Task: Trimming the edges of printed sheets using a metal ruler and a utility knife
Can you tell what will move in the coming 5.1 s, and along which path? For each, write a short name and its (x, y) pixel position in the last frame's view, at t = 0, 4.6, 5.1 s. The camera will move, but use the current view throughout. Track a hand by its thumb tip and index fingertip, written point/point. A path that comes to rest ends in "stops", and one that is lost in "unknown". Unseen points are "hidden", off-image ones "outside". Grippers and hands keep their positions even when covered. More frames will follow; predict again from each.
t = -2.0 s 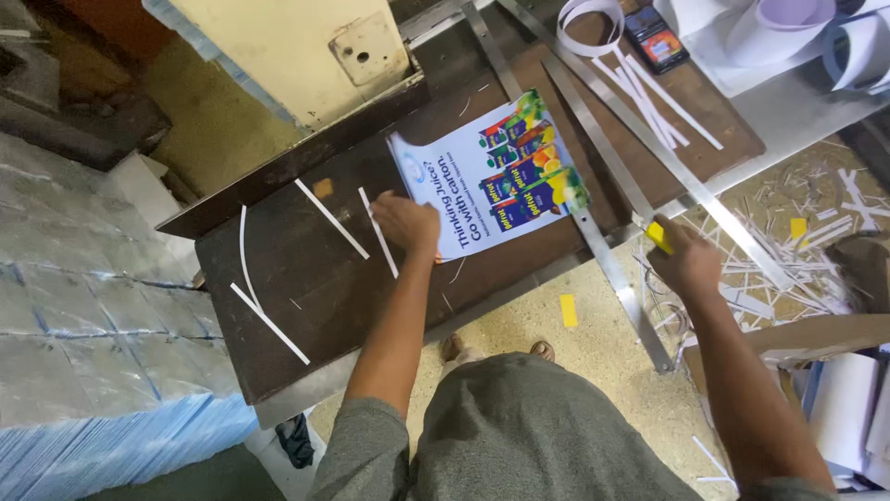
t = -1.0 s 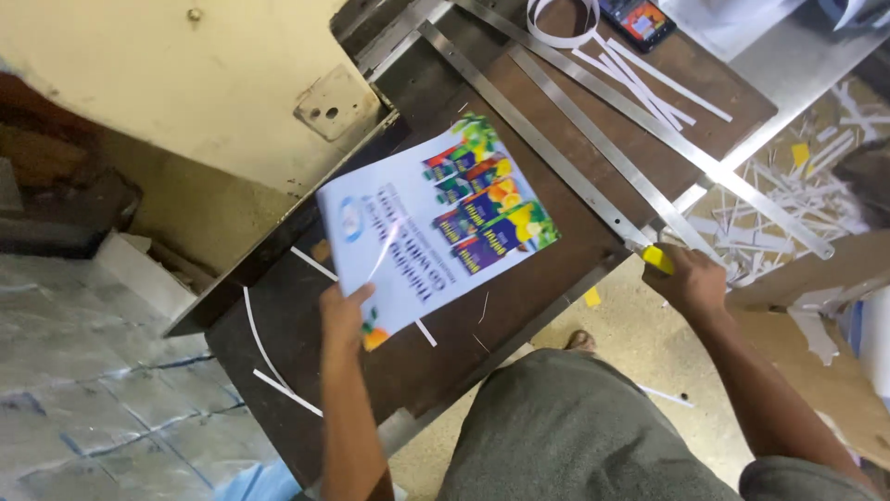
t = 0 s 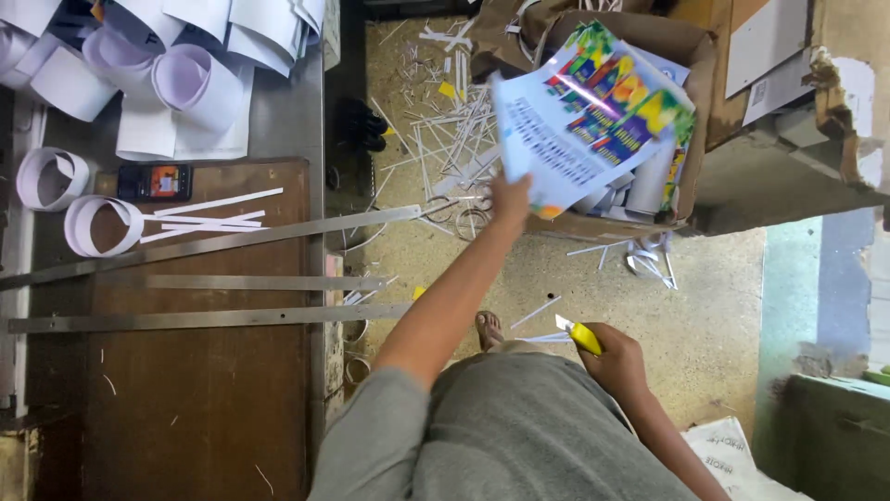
left hand: (538, 173)/(523, 168) (217, 500)/(214, 500) (282, 474)/(282, 457)

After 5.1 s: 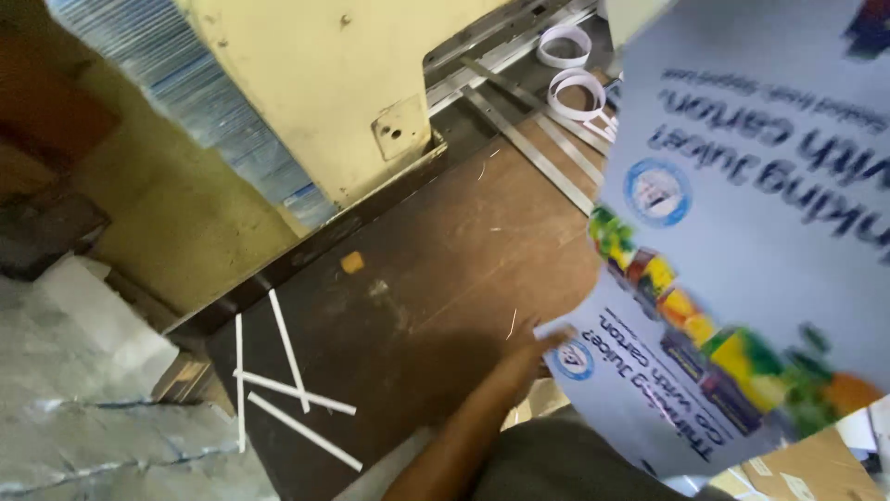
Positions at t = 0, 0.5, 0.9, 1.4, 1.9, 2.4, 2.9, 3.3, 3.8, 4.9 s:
yellow utility knife: hidden hidden (642, 267) (625, 266) (685, 309) (719, 331) (671, 321) (697, 282) (710, 309) (513, 413)
long steel ruler: (570, 188) (570, 188) (570, 188) (570, 188) (625, 231) (632, 237) (596, 236) (593, 251) stops
shorter steel ruler: (577, 153) (577, 153) (577, 153) (577, 153) (577, 153) (577, 153) (577, 153) (655, 199) (628, 204) (414, 319)
printed juice poster sheet: (737, 278) (567, 221) (461, 303) (447, 313) stops
left hand: (564, 324)/(552, 316) (373, 347)/(355, 351) (272, 368)/(256, 363) (572, 327)/(557, 268) (610, 283)/(580, 246) (610, 276)/(590, 239) (609, 278)/(577, 256) (571, 293)/(539, 254) (443, 312)/(417, 280) (436, 324)/(403, 289)

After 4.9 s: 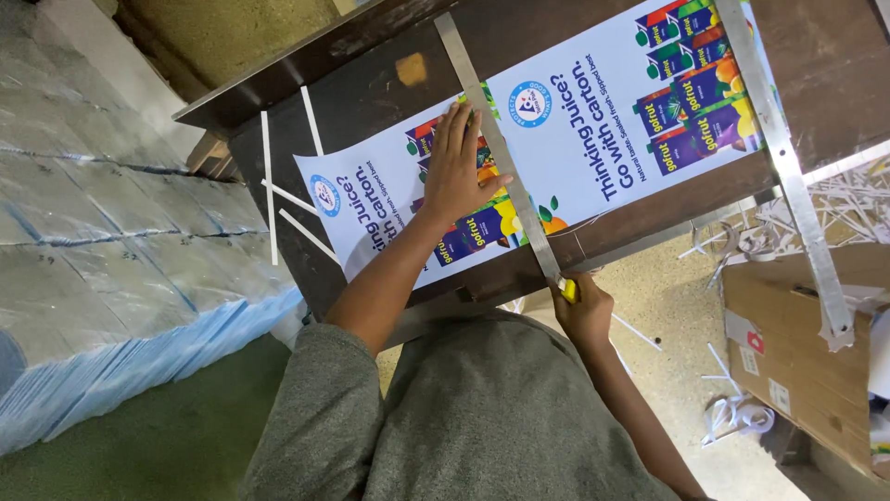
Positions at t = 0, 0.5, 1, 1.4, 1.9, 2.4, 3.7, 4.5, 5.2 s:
yellow utility knife: (569, 289) (579, 283) (576, 285) (575, 285) (574, 285) (576, 285) (563, 162) (509, 92) (518, 133)
shorter steel ruler: (506, 167) (504, 165) (506, 174) (506, 171) (507, 180) (508, 180) (516, 183) (524, 172) (525, 182)
left hand: (513, 172)/(483, 115) (513, 176)/(483, 110) (515, 177)/(480, 108) (513, 177)/(480, 109) (518, 188)/(478, 109) (518, 188)/(479, 110) (518, 187)/(481, 102) (523, 191)/(489, 99) (524, 192)/(488, 98)
right hand: (552, 284)/(564, 282) (550, 279)/(559, 283) (550, 281)/(555, 286) (549, 281)/(554, 285) (548, 280)/(554, 284) (549, 280)/(554, 284) (568, 181)/(568, 161) (516, 103)/(506, 72) (524, 150)/(517, 119)

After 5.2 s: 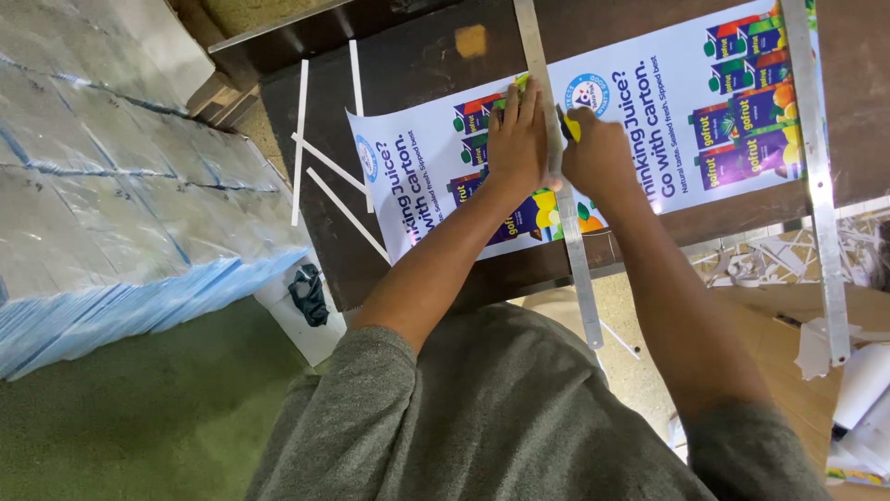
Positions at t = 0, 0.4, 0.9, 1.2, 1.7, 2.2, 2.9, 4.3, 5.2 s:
yellow utility knife: (570, 127) (588, 218) (609, 276) (578, 282) (708, 317) outside (849, 229) outside outside
long steel ruler: (814, 139) (814, 139) (814, 139) (814, 139) (814, 139) (814, 139) (834, 88) (834, 51) (834, 51)
shorter steel ruler: (560, 178) (560, 175) (557, 177) (554, 157) (746, 141) outside outside stops
printed juice poster sheet: (584, 146) (584, 146) (584, 146) (584, 146) (434, 160) (695, 106) (706, 98) outside outside
single-panel juice poster: hidden (704, 109) (704, 109) (704, 109) (704, 109) (704, 109) (666, 107) outside outside
left hand: (558, 188)/(541, 86) (558, 192)/(541, 88) (556, 190)/(537, 93) (424, 191)/(365, 160) (327, 201)/(324, 205) (614, 137)/(609, 125) (615, 136)/(586, 134) outside outside
right hand: (575, 145)/(570, 112) (592, 232)/(587, 200) (604, 294)/(611, 261) (560, 291)/(591, 280) (688, 316)/(711, 285) outside (835, 237)/(863, 210) outside outside

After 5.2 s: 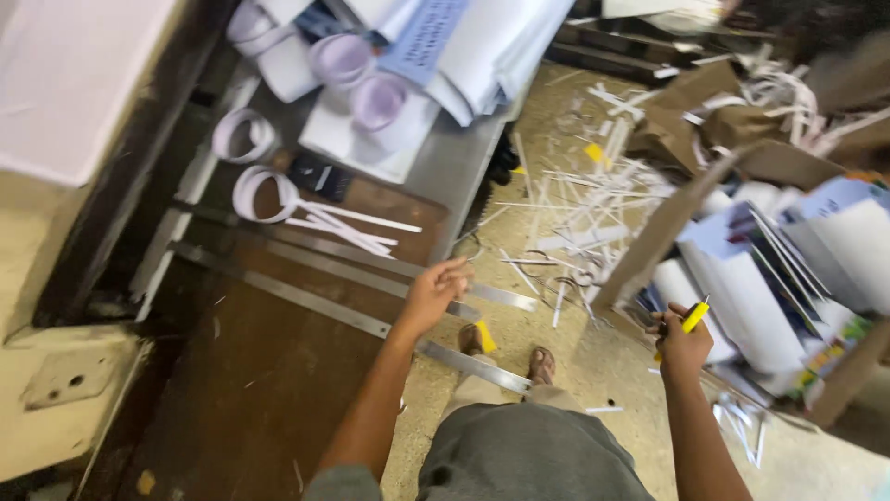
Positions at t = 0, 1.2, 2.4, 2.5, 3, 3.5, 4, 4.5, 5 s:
yellow utility knife: (693, 319) (643, 363) (289, 435) (288, 427) (373, 337) (437, 341) (475, 376) (437, 400) (423, 397)
long steel ruler: (355, 319) (355, 319) (355, 319) (355, 319) (355, 319) (351, 307) (335, 335) (307, 365) (298, 368)
curled juice poster sheet: (494, 42) outside outside outside (248, 465) (251, 468) (259, 447) stops
left hand: (465, 281)/(465, 257) outside outside outside outside/(279, 480) (347, 400)/(292, 383) (342, 394)/(308, 371) (322, 396)/(313, 390) (295, 369)/(284, 359)
right hand: (669, 312)/(674, 305) (614, 349)/(617, 344) (279, 473)/(268, 429) (281, 474)/(284, 417) (356, 347)/(372, 342) (434, 347)/(441, 334) (473, 388)/(478, 375) (437, 404)/(443, 398) (424, 407)/(429, 392)

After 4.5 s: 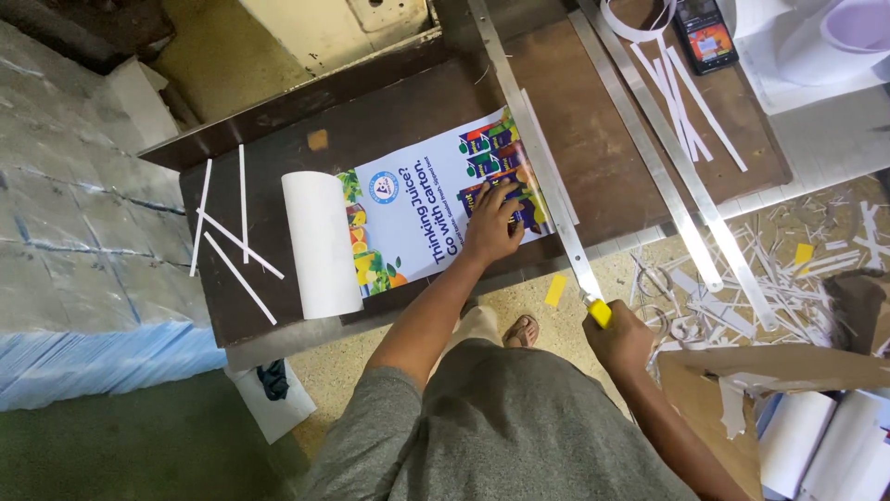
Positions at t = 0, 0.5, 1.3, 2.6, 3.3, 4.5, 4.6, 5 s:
yellow utility knife: (599, 313) (586, 300) (656, 272) (583, 266) (591, 258) stops
shorter steel ruler: (647, 150) (647, 150) (600, 141) (536, 157) (539, 168) stops
left hand: (521, 221)/(519, 209) (527, 180)/(530, 163) (539, 167)/(529, 147) (549, 168)/(520, 109) (542, 179)/(516, 110) stops
right hand: (595, 316)/(607, 317) (577, 307)/(595, 301) (648, 274)/(667, 257) (566, 264)/(579, 260) (568, 258)/(573, 257) stops

